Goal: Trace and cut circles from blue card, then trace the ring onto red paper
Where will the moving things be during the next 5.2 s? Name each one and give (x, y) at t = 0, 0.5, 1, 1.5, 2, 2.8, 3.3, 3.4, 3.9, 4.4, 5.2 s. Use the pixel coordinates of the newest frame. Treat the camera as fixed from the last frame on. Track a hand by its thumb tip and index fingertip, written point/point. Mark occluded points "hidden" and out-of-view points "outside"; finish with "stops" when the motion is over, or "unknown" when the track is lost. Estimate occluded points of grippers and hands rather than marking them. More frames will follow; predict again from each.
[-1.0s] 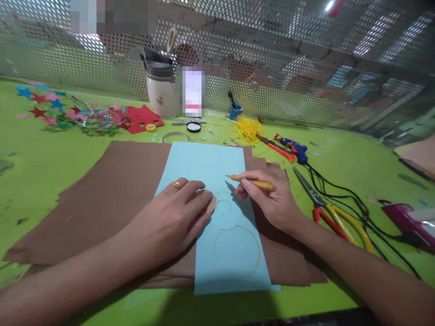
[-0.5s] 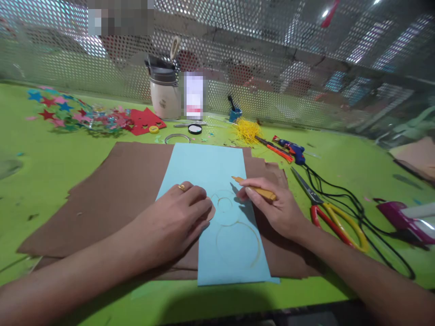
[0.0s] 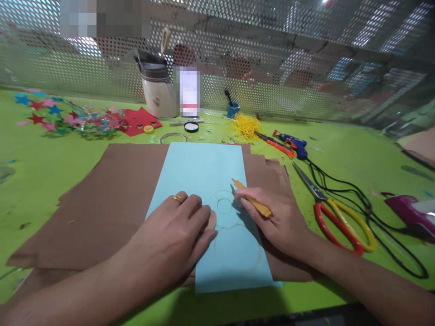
yellow pen: (252, 198) (237, 191) (243, 187) (243, 198) (246, 197) (245, 199) (244, 199) (244, 199) (244, 200) (247, 197) (246, 177)
tan and navy cartoon cutout: (211, 220) (203, 210) (202, 207) (203, 205) (212, 204) stops
blue card circle: (225, 207) (220, 206) (216, 198) (219, 201) (223, 203) stops
left hand: (213, 226)/(209, 224) (202, 215)/(198, 218) (202, 211)/(200, 212) (205, 209)/(203, 209) (213, 208)/(211, 210) (212, 206)/(212, 204) (212, 208)/(209, 207) (212, 208)/(210, 207) (212, 208)/(211, 204) (211, 207)/(211, 204) (210, 210)/(208, 207)
right hand: (246, 206)/(235, 196) (233, 223)/(226, 193) (232, 208)/(228, 190) (241, 208)/(227, 197) (246, 209)/(231, 197) (244, 210)/(229, 199) (244, 211)/(230, 200) (244, 211)/(230, 200) (242, 211)/(230, 201) (247, 207)/(232, 198) (236, 177)/(231, 178)

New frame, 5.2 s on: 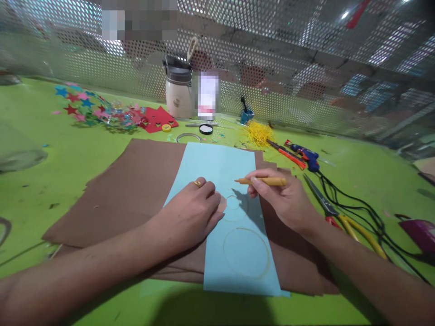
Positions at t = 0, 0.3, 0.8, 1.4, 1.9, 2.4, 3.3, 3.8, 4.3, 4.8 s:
yellow pen: (262, 181) (260, 182) (246, 186) (244, 188) (243, 188) (247, 185) (246, 189) stops
right hand: (252, 180)/(246, 181) (252, 182)/(246, 183) (240, 185)/(239, 190) (238, 188)/(237, 192) (238, 189)/(236, 192) (240, 184)/(240, 188) (238, 189)/(235, 193) stops

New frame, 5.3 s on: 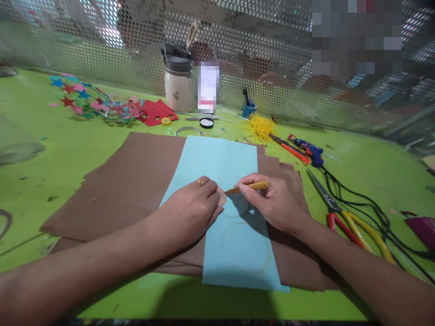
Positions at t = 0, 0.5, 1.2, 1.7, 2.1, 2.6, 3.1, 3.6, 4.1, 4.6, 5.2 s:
yellow pen: (248, 187) (261, 179) (242, 183) (256, 190) (252, 193) (255, 178) (251, 188) (257, 189) (248, 189) (238, 184) (245, 189)
tan and navy cartoon cutout: (222, 197) (222, 196) (215, 194) (214, 196) (213, 196) (214, 193) (210, 189) (208, 189) stops
blue card circle: (234, 201) (234, 201) (232, 199) (234, 203) (234, 198) (233, 191) (228, 194) stops
left hand: (221, 206)/(218, 204) (221, 205)/(216, 204) (214, 200)/(216, 198) (215, 199)/(214, 195) (214, 200)/(212, 194) (214, 197)/(216, 186) (212, 192)/(206, 194) (210, 190)/(205, 193) (210, 191)/(205, 194) (210, 190)/(206, 191) (208, 191)/(203, 194)
right hand: (241, 186)/(237, 193) (253, 177)/(247, 184) (237, 210)/(231, 184) (244, 210)/(244, 192) (246, 216)/(240, 197) (239, 198)/(244, 184) (240, 204)/(241, 190) (247, 204)/(245, 192) (245, 217)/(236, 190) (235, 214)/(228, 188) (225, 214)/(238, 190)

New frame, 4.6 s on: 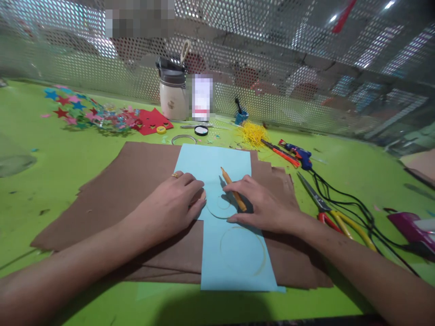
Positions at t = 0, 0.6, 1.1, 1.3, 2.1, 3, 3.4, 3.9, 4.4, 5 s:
yellow pen: (233, 189) (240, 194) (227, 185) (231, 185) (232, 183) (246, 190) (228, 181) (235, 183) (230, 184) (235, 188)
tan and navy cartoon cutout: (203, 195) (202, 196) (203, 196) (202, 196) (201, 196) hidden hidden (191, 197) hidden hidden
left hand: (207, 196)/(203, 197) (205, 198)/(200, 200) (206, 198)/(201, 199) (205, 199)/(201, 199) (202, 197)/(200, 199) (217, 219)/(204, 206) (208, 207)/(201, 202) (192, 202)/(202, 195) unknown
right hand: (231, 219)/(224, 194) (222, 220)/(234, 195) (240, 198)/(224, 199) (239, 202)/(224, 198) (224, 215)/(229, 196) (243, 204)/(242, 207) (239, 193)/(222, 193) (240, 216)/(225, 195) (219, 227)/(222, 199) (239, 203)/(228, 204)

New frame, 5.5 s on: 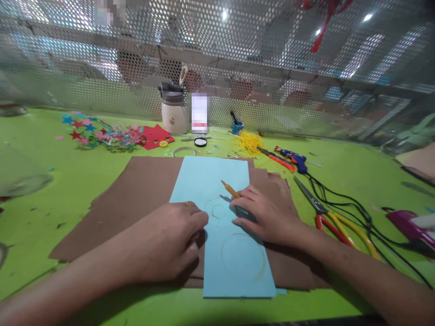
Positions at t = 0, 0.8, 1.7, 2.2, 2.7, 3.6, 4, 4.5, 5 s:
yellow pen: (235, 194) (250, 191) (251, 187) (248, 196) (247, 197) (257, 194) (258, 191) (265, 179) (235, 198)
tan and navy cartoon cutout: hidden (191, 198) (210, 201) (202, 192) (212, 195) (214, 189) (216, 186) (223, 186) (204, 199)
left hand: (194, 237)/(196, 243) (189, 202)/(198, 197) (198, 204)/(211, 204) (201, 186)/(200, 182) (213, 188)/(218, 177) (217, 183)/(217, 179) (219, 181)/(221, 175) (227, 185)/(227, 182) unknown
right hand: (235, 220)/(231, 210) (250, 210)/(244, 205) (254, 209)/(242, 186) (250, 209)/(238, 200) (249, 208)/(236, 199) (255, 203)/(244, 191) (254, 199)/(246, 192) (251, 191)/(250, 183) (231, 231)/(226, 205)

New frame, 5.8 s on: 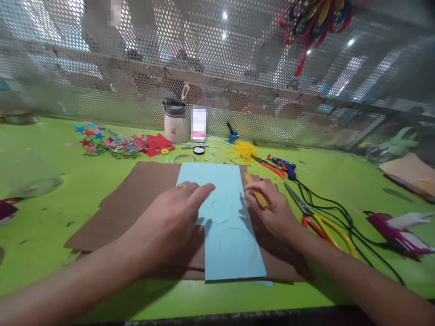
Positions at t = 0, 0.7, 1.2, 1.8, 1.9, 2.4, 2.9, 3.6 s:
yellow pen: (256, 190) (252, 199) (246, 198) (244, 197) (244, 198) (245, 198) (251, 192) (248, 202)
tan and navy cartoon cutout: (198, 214) (235, 221) (236, 222) (231, 212) (231, 212) (232, 216) stops
left hand: (201, 209)/(214, 194) (246, 259)/(256, 247) (227, 241)/(239, 235) (226, 224)/(234, 219) (226, 223)/(234, 220) (223, 228)/(235, 223) (222, 229)/(230, 229) (224, 229)/(228, 226)
right hand: (244, 197)/(243, 193) (241, 218)/(240, 210) (239, 211)/(235, 208) (240, 208)/(233, 207) (240, 208)/(233, 208) (241, 209)/(233, 203) (247, 201)/(238, 188) (241, 202)/(240, 204)

